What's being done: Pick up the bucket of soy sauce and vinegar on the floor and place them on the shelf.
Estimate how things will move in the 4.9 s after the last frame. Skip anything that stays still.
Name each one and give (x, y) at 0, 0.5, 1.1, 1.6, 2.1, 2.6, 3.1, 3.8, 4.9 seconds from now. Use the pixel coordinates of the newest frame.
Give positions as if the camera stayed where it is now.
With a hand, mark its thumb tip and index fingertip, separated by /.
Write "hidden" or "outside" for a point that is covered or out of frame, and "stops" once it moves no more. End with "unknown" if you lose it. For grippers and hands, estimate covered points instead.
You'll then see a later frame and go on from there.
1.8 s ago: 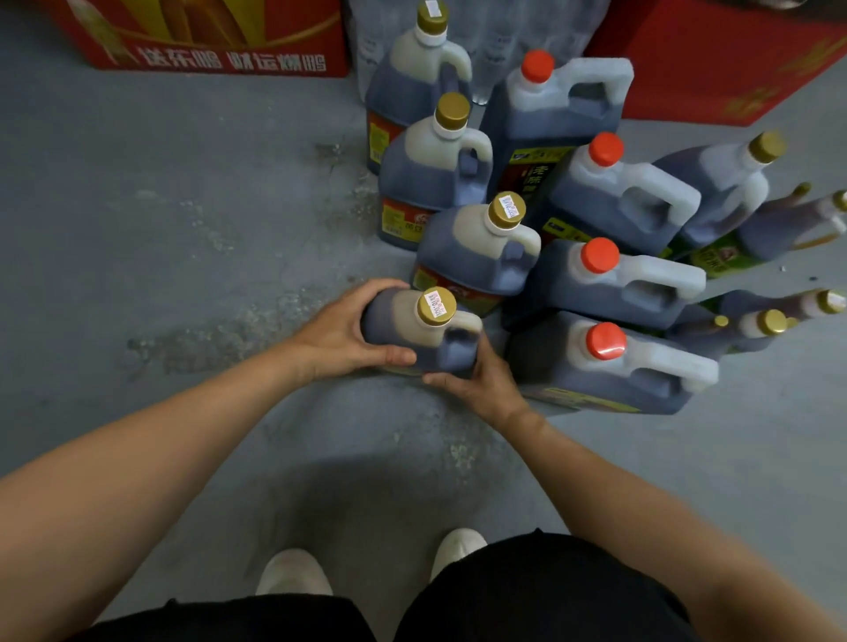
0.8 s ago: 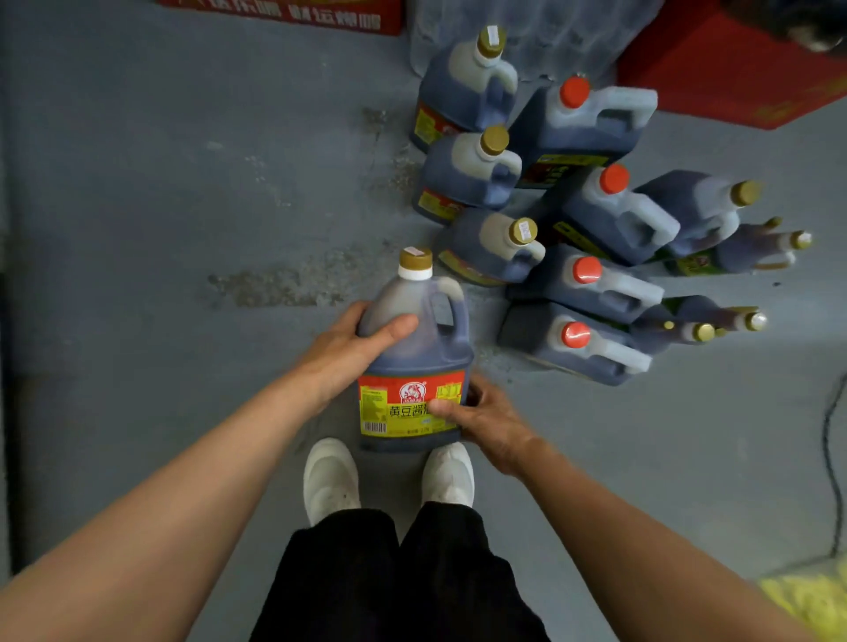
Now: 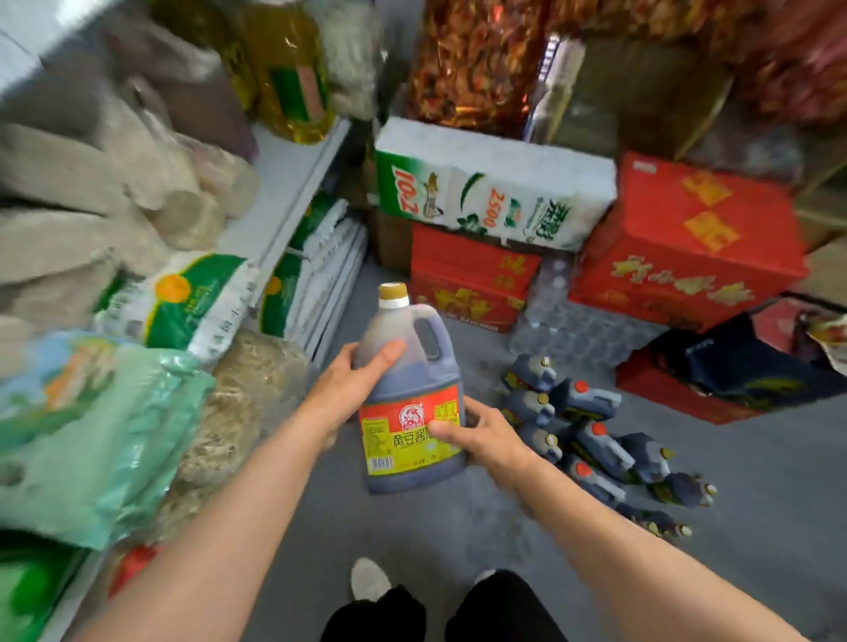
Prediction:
gold-capped soy sauce jug: (409, 394) (203, 92) outside outside outside outside outside stops
left hand: (402, 339)/(384, 348) outside outside unknown
right hand: (425, 432)/(429, 412) (164, 69)/(181, 50) outside outside outside outside outside (434, 265)/(461, 208) (600, 435)/(609, 417)

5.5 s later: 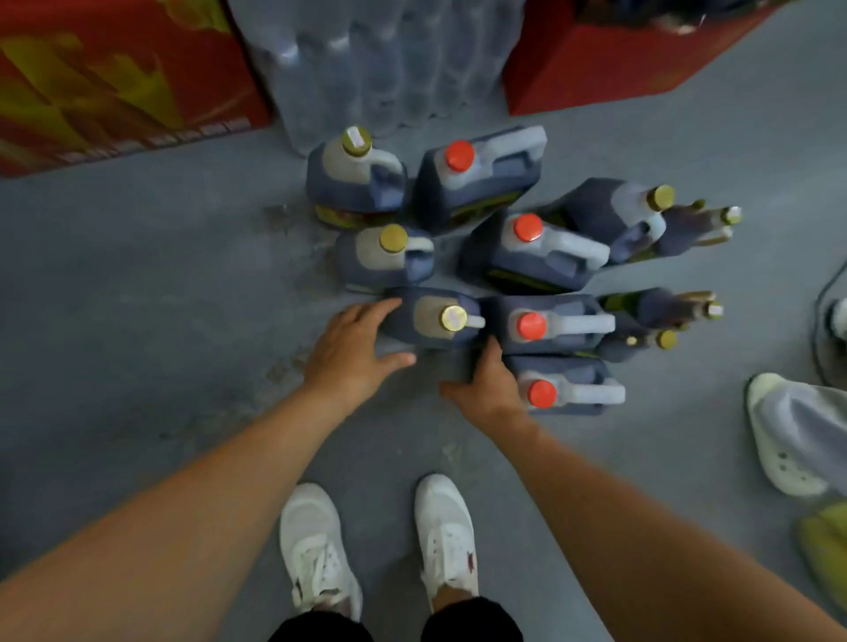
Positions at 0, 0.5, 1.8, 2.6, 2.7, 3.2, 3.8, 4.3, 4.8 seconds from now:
gold-capped soy sauce jug: (434, 319) (398, 324) (345, 549) hidden hidden hidden hidden hidden hidden
left hand: (412, 356)/(395, 297) (403, 343)/(378, 294) (343, 465)/(333, 483) unknown
right hand: (441, 386)/(486, 336) (406, 388)/(439, 316) (361, 585)/(376, 532) unknown

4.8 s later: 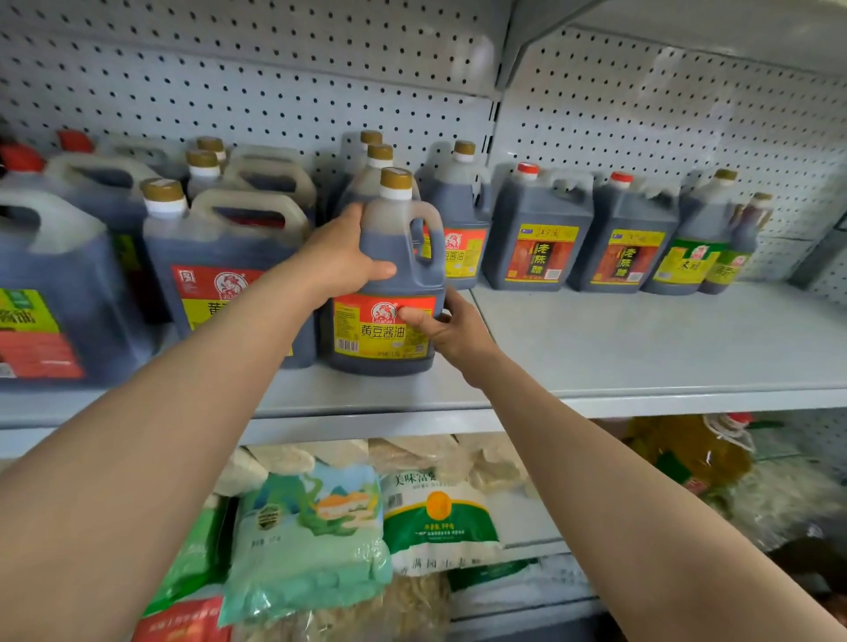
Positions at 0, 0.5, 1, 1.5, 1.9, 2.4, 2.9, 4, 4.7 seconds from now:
left hand: (395, 266)/(371, 211) (407, 276)/(364, 188) (625, 621)/(660, 525) outside outside outside outside outside outside
right hand: (401, 313)/(413, 292) (439, 333)/(480, 315) outside outside outside outside outside outside outside

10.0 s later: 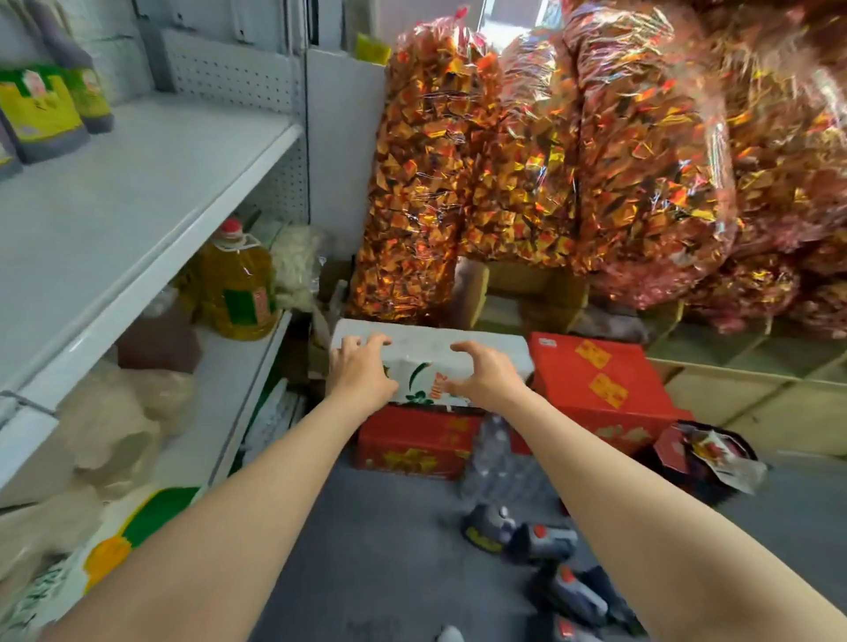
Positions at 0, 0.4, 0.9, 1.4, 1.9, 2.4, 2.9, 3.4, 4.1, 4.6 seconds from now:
gold-capped soy sauce jug: (488, 527) (488, 527) (488, 527) (488, 527) (495, 525) (491, 527) (488, 527) (460, 553) (375, 403) (214, 215)
left hand: (396, 382)/(385, 339) (482, 395)/(471, 360) (525, 441)/(518, 415) (507, 510)/(495, 485) (489, 534)/(492, 504) (489, 535)/(492, 508) (485, 534)/(484, 509) (462, 557)/(452, 530) (379, 402)/(348, 383) (228, 219)/(147, 193)
right hand: (439, 384)/(453, 345) (512, 409)/(520, 375) (550, 458)/(560, 435) (529, 533)/(541, 521) (490, 550)/(512, 529) (487, 546)/(504, 530) (482, 550)/(494, 540) (462, 579)/(466, 572) (387, 440)/(388, 422) (255, 271)/(242, 245)

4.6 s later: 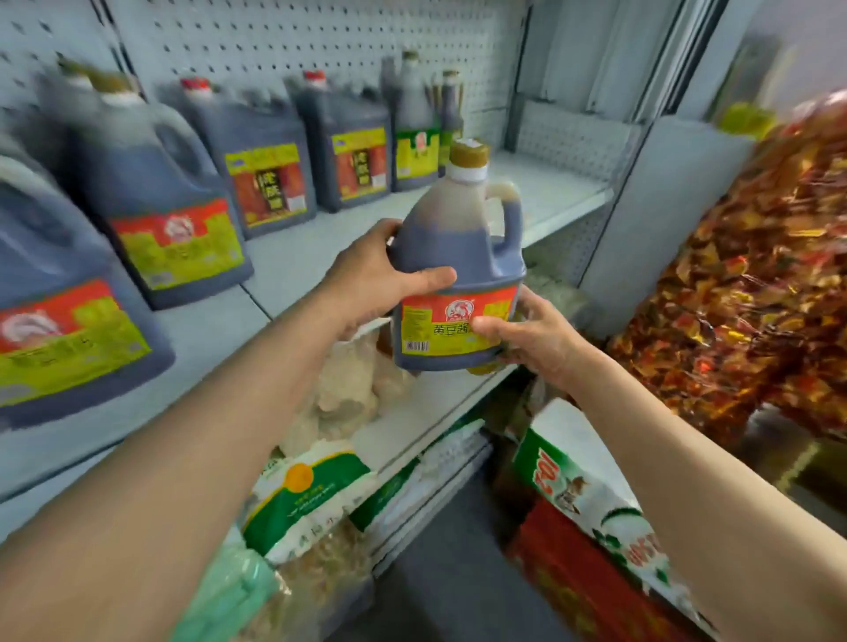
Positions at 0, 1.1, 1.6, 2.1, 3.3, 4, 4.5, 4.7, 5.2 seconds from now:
gold-capped soy sauce jug: (457, 265) (209, 231) (206, 234) (175, 235) hidden hidden hidden hidden hidden
left hand: (461, 273)/(420, 232) (202, 228)/(124, 182) (197, 224)/(116, 188) (305, 325)/(260, 279) outside outside outside outside outside
right hand: (469, 325)/(476, 295) (246, 278)/(247, 254) (242, 276)/(259, 254) (348, 345)/(381, 325) outside outside outside outside outside

